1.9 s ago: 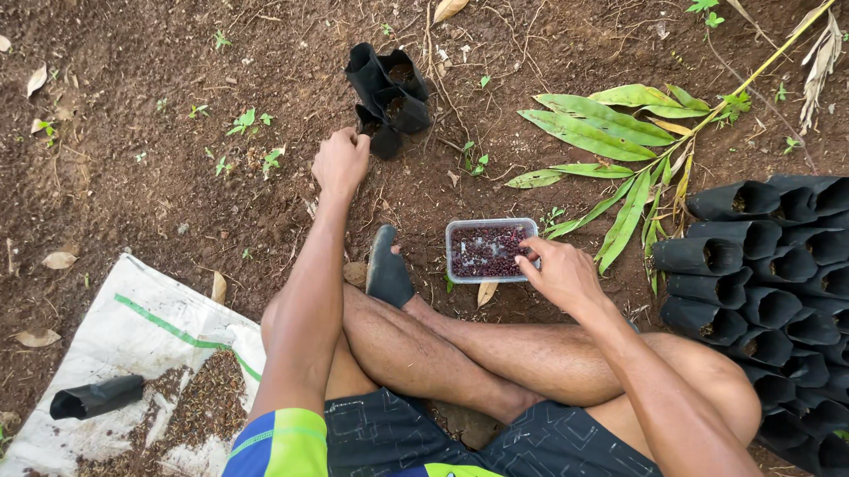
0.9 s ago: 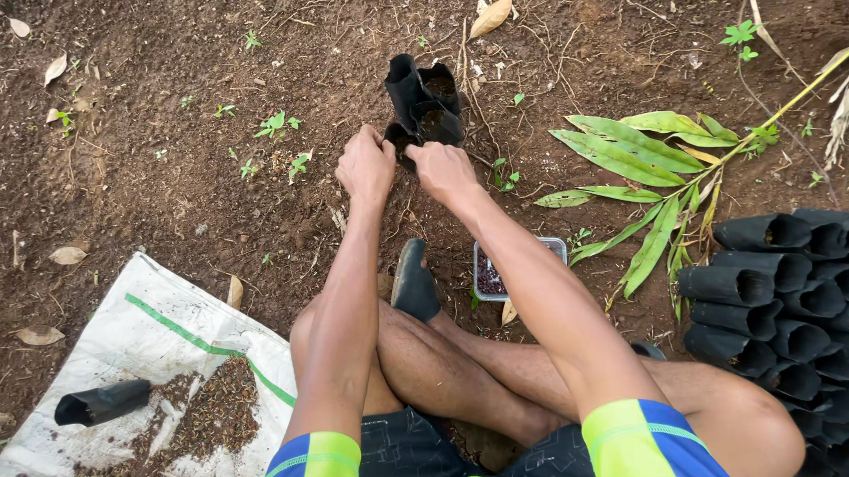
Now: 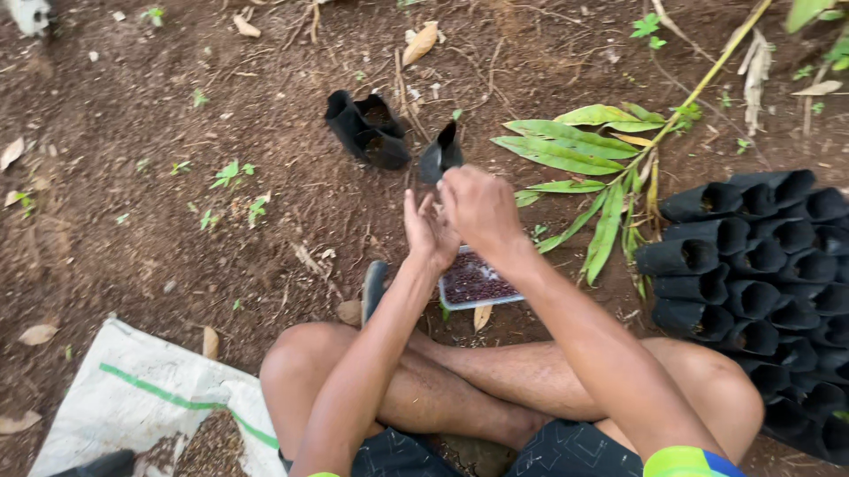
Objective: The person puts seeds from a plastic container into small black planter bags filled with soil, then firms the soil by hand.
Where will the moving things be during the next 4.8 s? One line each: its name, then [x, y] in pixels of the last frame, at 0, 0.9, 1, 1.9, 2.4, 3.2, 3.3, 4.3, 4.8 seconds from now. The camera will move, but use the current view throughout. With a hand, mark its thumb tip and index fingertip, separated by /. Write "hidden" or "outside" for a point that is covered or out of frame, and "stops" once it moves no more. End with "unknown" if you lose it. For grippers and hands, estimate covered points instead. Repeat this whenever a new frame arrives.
black planter bag with soil: [440, 156] [424, 194] [430, 188] [560, 145] [548, 154] [509, 155] [503, 155] [482, 180] [481, 179]
left hand: [409, 182]/[429, 194] [396, 165]/[426, 162] [401, 161]/[434, 157] [534, 115]/[580, 113] [522, 123]/[567, 125] [483, 124]/[508, 127] [477, 125]/[501, 130] [452, 150]/[478, 157] [451, 150]/[476, 157]
right hand: [444, 189]/[446, 193] [427, 243]/[430, 226] [431, 242]/[438, 213] [528, 179]/[569, 139] [519, 180]/[559, 140] [626, 151]/[622, 141] [608, 168]/[605, 155] [502, 276]/[498, 278] [503, 272]/[503, 279]

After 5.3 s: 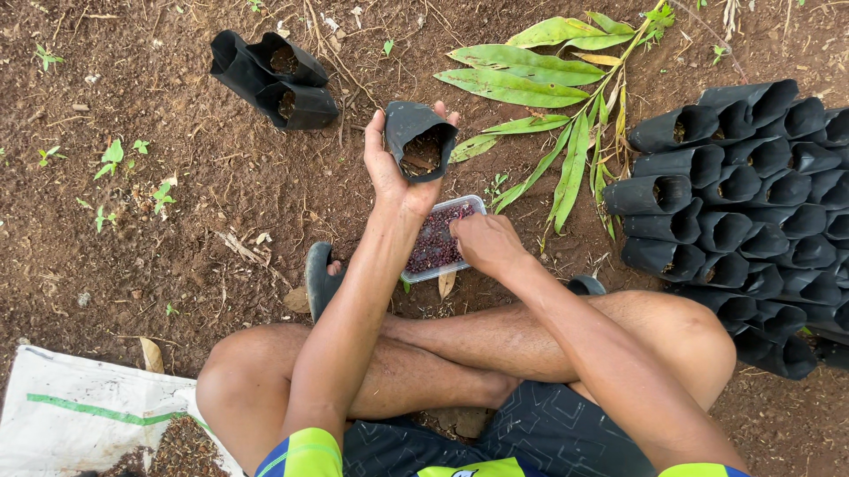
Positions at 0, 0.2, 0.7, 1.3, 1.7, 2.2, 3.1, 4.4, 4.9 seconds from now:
black planter bag with soil: [419, 140] [416, 140] [428, 143] [431, 142] [438, 140] [475, 133] [731, 212] hidden outside
left hand: [377, 108]/[408, 113] [374, 109]/[405, 113] [388, 113]/[422, 113] [397, 114]/[431, 112] [402, 116]/[445, 117] [435, 125]/[467, 135] [663, 180]/[685, 202] [463, 225]/[457, 213] [382, 225]/[378, 219]
right hand: [464, 234]/[464, 245] [463, 235]/[460, 239] [459, 152]/[450, 144] [449, 133]/[438, 126] [439, 179]/[438, 169] [494, 142]/[495, 138] [821, 236]/[802, 238] unknown

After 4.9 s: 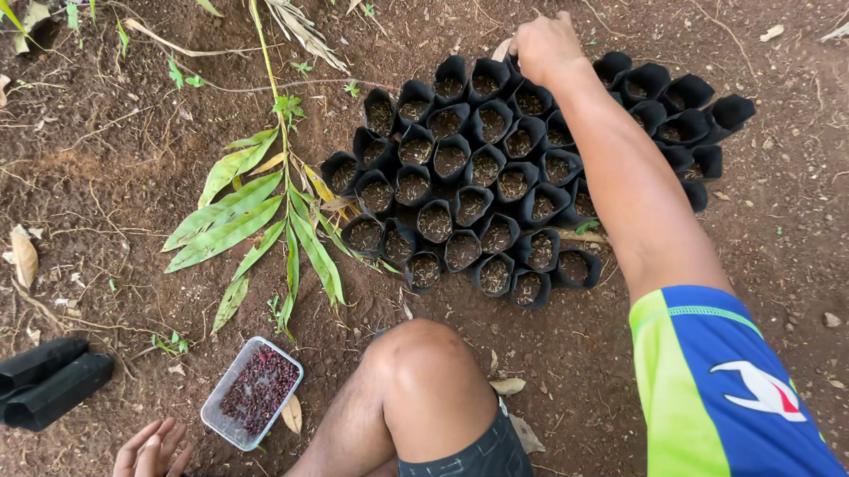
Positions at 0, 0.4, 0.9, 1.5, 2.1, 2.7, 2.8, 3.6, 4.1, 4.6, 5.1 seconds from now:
black planter bag with soil: outside outside outside outside outside outside outside [89, 428] [133, 416] [132, 382] [121, 380]
black planter bag with soil: outside outside outside outside outside outside outside [93, 443] outside [100, 467] [96, 463]
left hand: [154, 437]/[160, 427] [177, 416]/[176, 407] [193, 415]/[191, 402] outside outside outside outside [65, 446]/[58, 445] [59, 466]/[43, 468] [49, 450]/[57, 450] [90, 434]/[89, 435]
right hand: [532, 55]/[512, 54] [499, 38]/[495, 33] [190, 278]/[130, 253] [192, 423]/[181, 397] [237, 399]/[232, 372] [241, 395]/[242, 366] [239, 399]/[240, 371] [224, 426]/[213, 407] [144, 445]/[127, 411] [123, 421]/[93, 387] [90, 475]/[74, 462]

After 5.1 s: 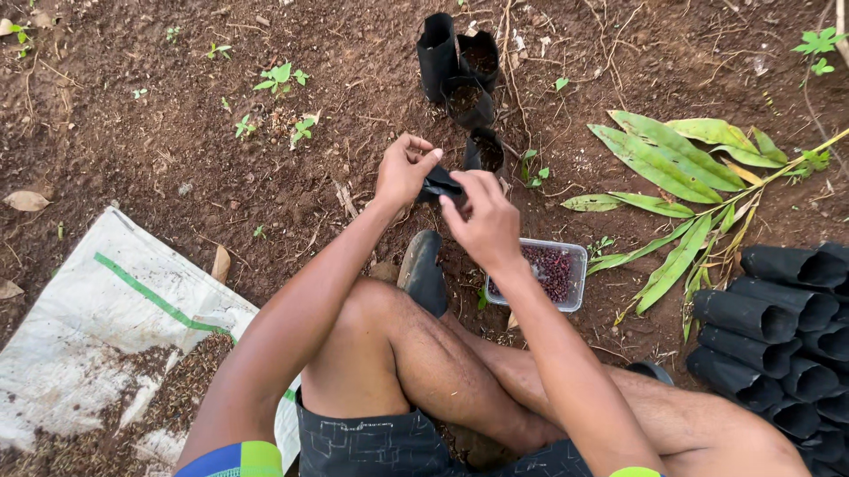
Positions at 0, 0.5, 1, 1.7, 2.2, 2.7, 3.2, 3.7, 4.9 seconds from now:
black planter bag with soil: [440, 186] [424, 169] [472, 197] [486, 225] [471, 224] [481, 225] [492, 234] [503, 245] [454, 228]
left hand: [442, 156]/[432, 151] [378, 125]/[382, 136] [444, 158]/[479, 160] [453, 180]/[476, 178] [446, 200]/[471, 196] [453, 198]/[480, 195] [465, 209]/[491, 206] [479, 219]/[510, 220] [431, 209]/[470, 204]
right hand: [448, 196]/[454, 176] [452, 155]/[441, 156] [512, 213]/[509, 207] [498, 285]/[514, 257] [562, 338]/[551, 314] [551, 350]/[556, 328] [534, 335]/[531, 324] [538, 309]/[540, 279] [596, 272]/[601, 258]

